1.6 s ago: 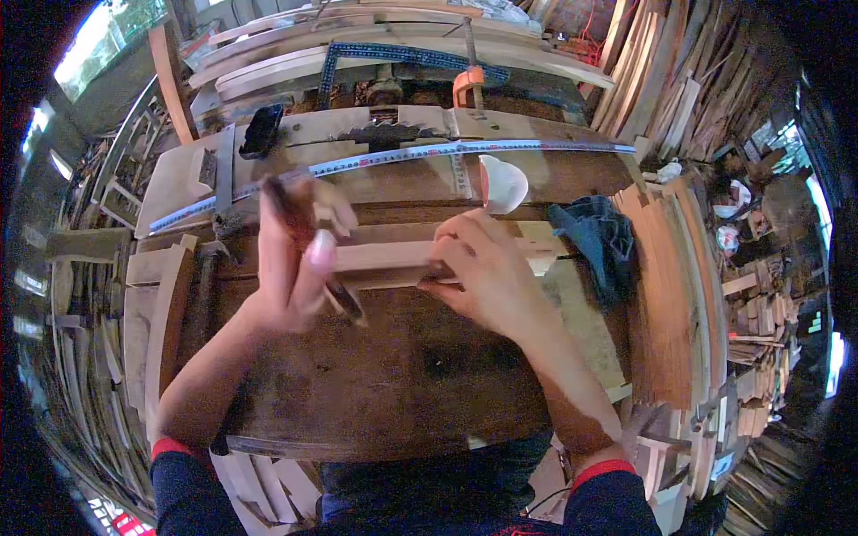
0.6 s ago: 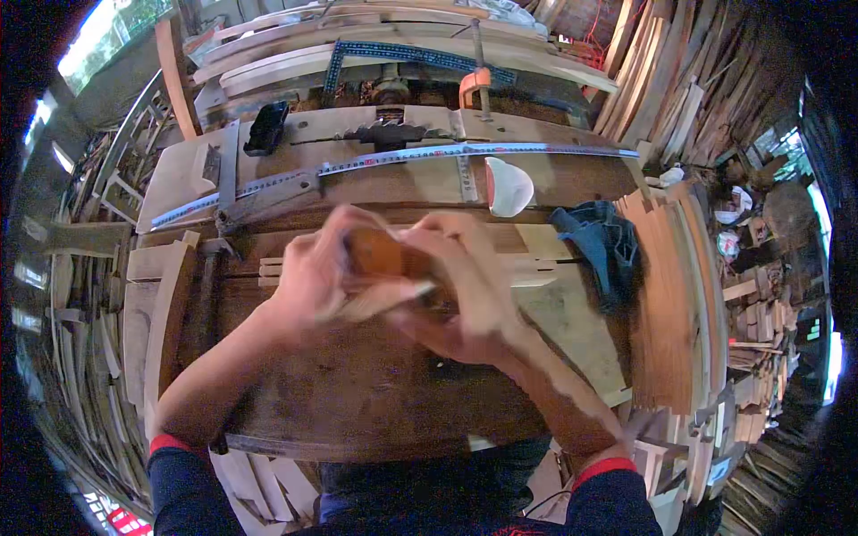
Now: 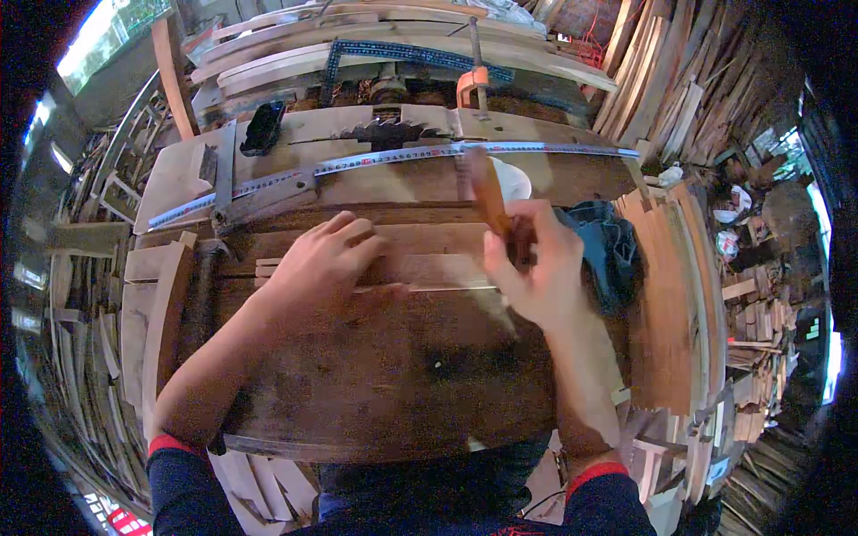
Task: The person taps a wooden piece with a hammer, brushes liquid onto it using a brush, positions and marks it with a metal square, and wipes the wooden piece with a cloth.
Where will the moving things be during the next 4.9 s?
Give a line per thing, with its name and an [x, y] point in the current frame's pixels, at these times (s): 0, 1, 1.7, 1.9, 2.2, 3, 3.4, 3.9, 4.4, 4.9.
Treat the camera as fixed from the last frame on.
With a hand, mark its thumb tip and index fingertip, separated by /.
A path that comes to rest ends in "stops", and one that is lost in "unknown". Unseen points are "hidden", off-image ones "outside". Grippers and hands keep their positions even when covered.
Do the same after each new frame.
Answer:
short wooden piece with slotted ends: [409, 272] [416, 277] [421, 284] [421, 284] [421, 284] [421, 284] [421, 284] [421, 284] [432, 288] [435, 290]
paintbrush with wooden handle: [505, 234] [558, 225] [369, 240] [343, 221] [374, 232] [352, 212] stops
try square with steel blade and wooden stock: [228, 202] [228, 202] [228, 202] [228, 202] [228, 202] [216, 179] [227, 169] [353, 295] [315, 303] [284, 294]
left hand: [397, 290]/[381, 245] [407, 300]/[388, 252] [358, 239]/[343, 190] [361, 218]/[356, 155] [373, 246]/[352, 177] [280, 200]/[268, 173] [260, 213]/[261, 180] [338, 370]/[386, 344] [317, 399]/[332, 381] [272, 388]/[292, 368]
right hand: [486, 244]/[504, 217] [541, 209]/[558, 215] [417, 291]/[410, 240] [426, 284]/[427, 238] [413, 301]/[421, 253] [448, 338]/[460, 282] [453, 331]/[459, 283] [486, 280]/[516, 209] [412, 315]/[409, 259] [397, 312]/[373, 262]

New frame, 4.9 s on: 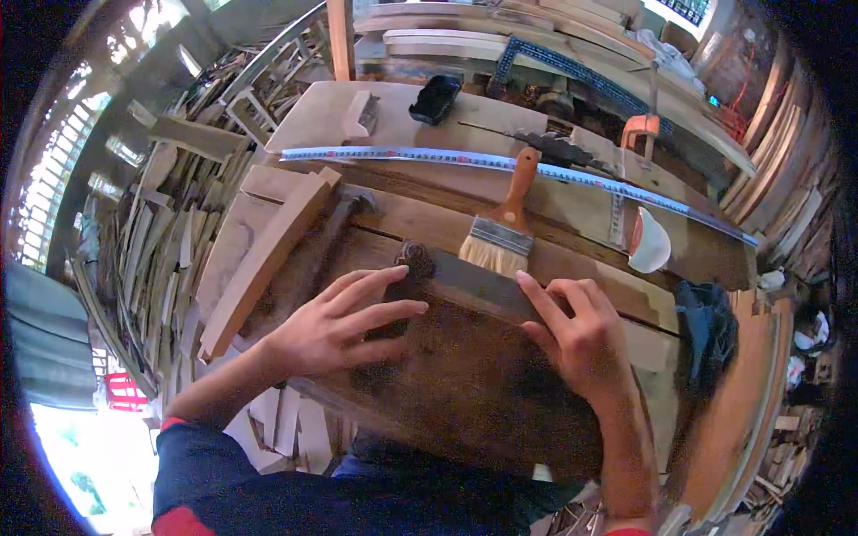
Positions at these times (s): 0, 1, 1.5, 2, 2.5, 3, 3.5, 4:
short wooden piece with slotted ends: [552, 316] [568, 321] [570, 321] [566, 322] [557, 326] [558, 335] stops
try square with steel blade and wooden stock: [429, 271] [456, 275] [462, 275] [459, 277] stops
left hand: [374, 353]/[407, 343] [405, 362]/[439, 347] [460, 287]/[476, 244] [471, 294]/[481, 263] [467, 294]/[477, 266] stops
right hand: [527, 328]/[526, 274] [540, 333]/[526, 279] [541, 331]/[527, 280] [555, 321]/[525, 279] [539, 332]/[543, 283] [563, 346]/[568, 289] stops

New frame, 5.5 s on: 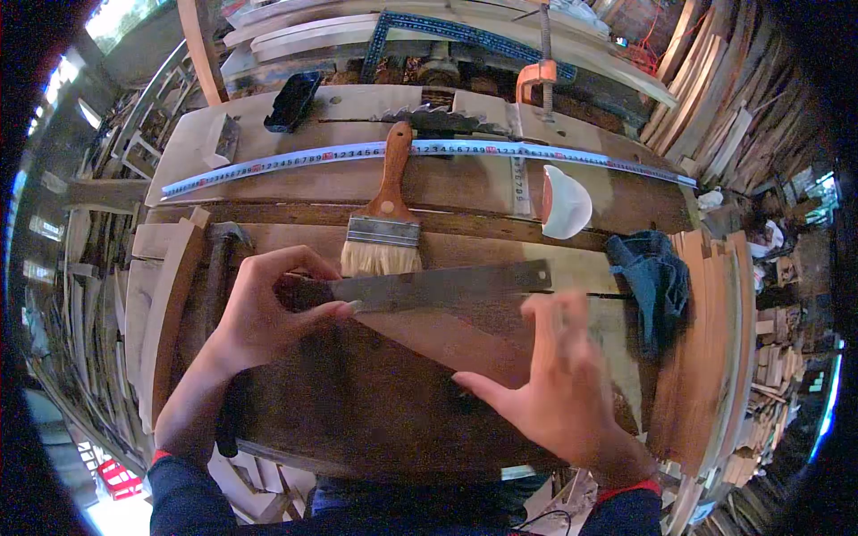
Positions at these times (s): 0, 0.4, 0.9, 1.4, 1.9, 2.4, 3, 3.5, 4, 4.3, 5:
short wooden piece with slotted ends: [489, 358] [483, 366] [477, 383] [474, 384] [467, 380] [462, 385] [470, 377] [475, 375] [474, 381] [474, 368] [475, 362]
try square with steel blade and wooden stock: [328, 297] [327, 299] [333, 302] [342, 302] [338, 306] [343, 316] [352, 346] [362, 355] [370, 359] [376, 358] [390, 367]
left hand: [345, 310]/[330, 280] [348, 313]/[324, 279] [355, 322]/[322, 280] [366, 316]/[331, 273] [359, 302]/[337, 252] [373, 372]/[385, 278] [330, 375]/[374, 317] [342, 378]/[383, 314] [331, 397]/[383, 328] [351, 385]/[392, 326] [374, 401]/[418, 326]
right hand: [470, 379]/[529, 300] [470, 393]/[508, 350] [450, 401]/[496, 366] [423, 448]/[474, 347] [422, 433]/[464, 345] [426, 435]/[460, 352] [468, 427]/[470, 338] [428, 417]/[451, 327] [437, 412]/[445, 332] [447, 412]/[451, 331] [457, 417]/[459, 332]

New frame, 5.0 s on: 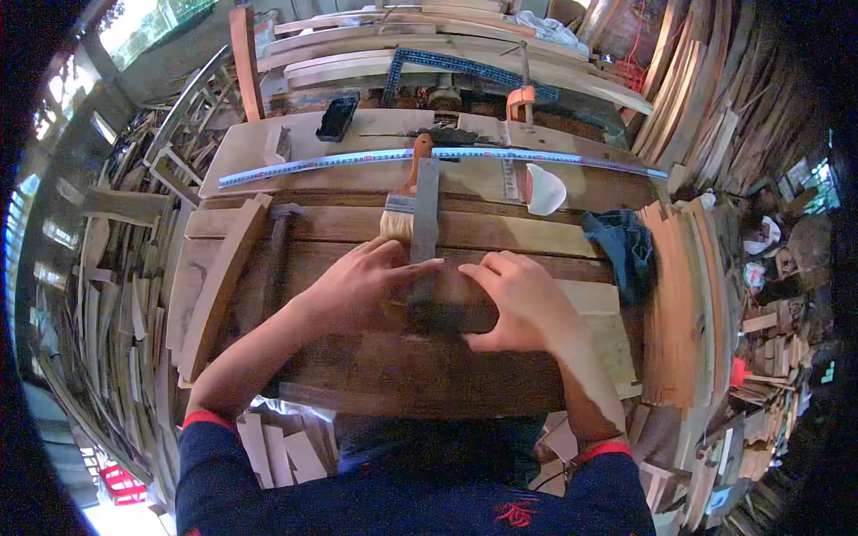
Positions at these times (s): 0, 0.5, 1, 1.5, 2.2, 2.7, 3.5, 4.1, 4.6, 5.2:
short wooden piece with slotted ends: [483, 288] [471, 299] [474, 296] [474, 293] [461, 293] [483, 296] [476, 300] [473, 302] [471, 300] [466, 305]
try square with steel blade and wooden stock: [421, 295] [416, 303] [418, 303] [417, 308] [620, 270] [727, 276] [714, 256] [707, 249] [722, 263] [621, 142]
left hand: [408, 328]/[442, 260] [406, 335]/[428, 239] [407, 330]/[427, 240] [399, 333]/[428, 242] [380, 304]/[403, 216] [382, 319]/[399, 271] [384, 331]/[383, 289] stops
right hand: [472, 336]/[470, 268] [464, 343]/[464, 275] [469, 341]/[466, 274] [426, 360]/[435, 315] [616, 302]/[622, 287] [752, 304]/[761, 286] [743, 272]/[744, 291] [746, 263]/[738, 296] [746, 283]/[744, 282] [649, 152]/[649, 151]

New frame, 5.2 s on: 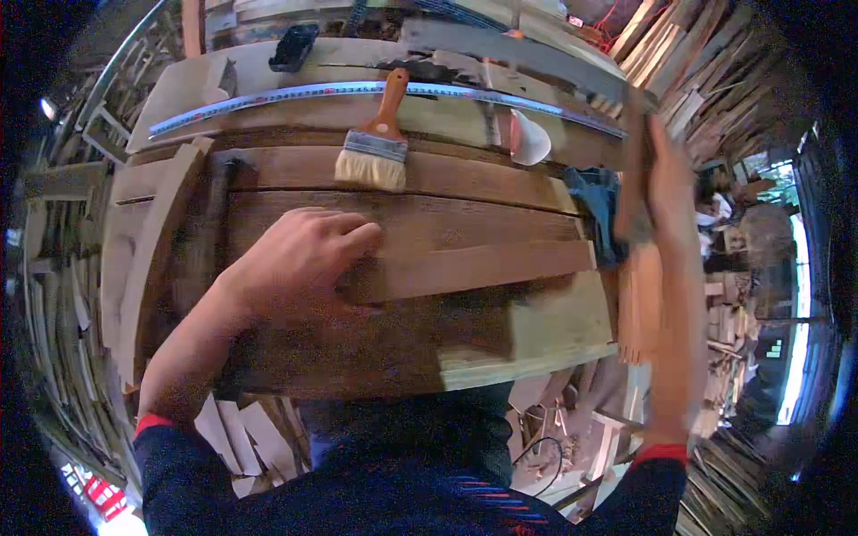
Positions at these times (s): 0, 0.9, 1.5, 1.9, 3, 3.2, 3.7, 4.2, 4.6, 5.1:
short wooden piece with slotted ends: [469, 268] [460, 271] [480, 267] [480, 270] [500, 265] [488, 264] [490, 271] [489, 263] [492, 270] [500, 274]
try square with steel blade and wooden stock: [627, 105] [498, 81] stops
blue cloth: [597, 208] [597, 208] [597, 208] [599, 195] [476, 239] [555, 228] [533, 240] [520, 232] [485, 241] [472, 247]
claw hammer with dark handle: [219, 234] [219, 234] [243, 243] [283, 224] [276, 224] stops
left hand: [361, 300]/[359, 244] [351, 260]/[357, 197] [272, 273]/[238, 244] [350, 275]/[333, 201] [424, 285]/[436, 231] [436, 288]/[439, 235] [440, 296]/[444, 255] [434, 276]/[433, 239] [430, 284]/[432, 243] [424, 277]/[438, 251]
right hand: [659, 121]/[649, 118] [511, 267]/[522, 212] [487, 300]/[505, 244] [587, 218]/[610, 188] [455, 274]/[472, 248] [532, 255]/[558, 236] [507, 288]/[521, 266] [504, 263]/[526, 234] [467, 287]/[494, 240] [446, 294]/[476, 251]

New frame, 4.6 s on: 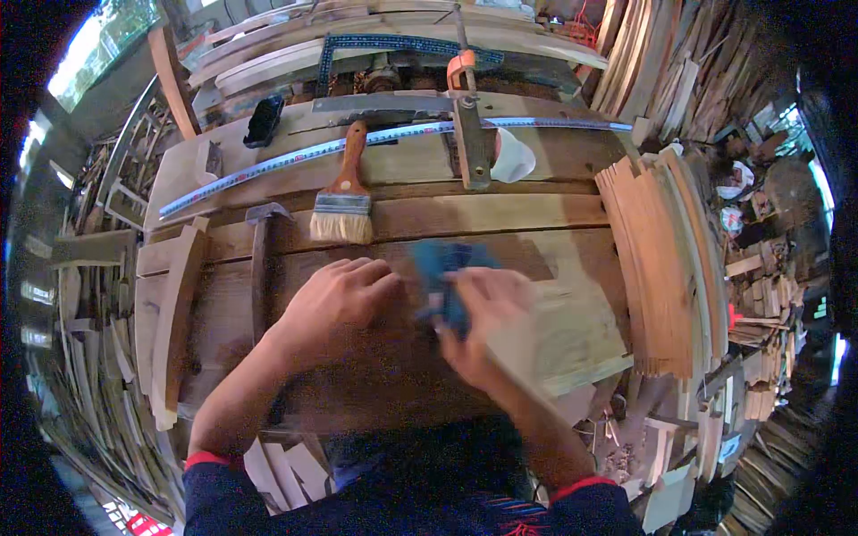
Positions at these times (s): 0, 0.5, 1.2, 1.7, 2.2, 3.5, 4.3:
blue cloth: [449, 277] [437, 286] [533, 253] [543, 252] [546, 254] [546, 237] [459, 256]
left hand: [396, 327]/[391, 288] [388, 321]/[397, 295] [414, 328]/[405, 294] [412, 338]/[405, 291] [411, 335]/[411, 281] [409, 310]/[391, 297] [395, 297]/[386, 288]
right hand: [434, 326]/[453, 275] [416, 334]/[434, 290] [505, 292]/[528, 258] [522, 282]/[545, 258] [518, 285]/[542, 261] [525, 262]/[547, 243] [436, 302]/[458, 265]

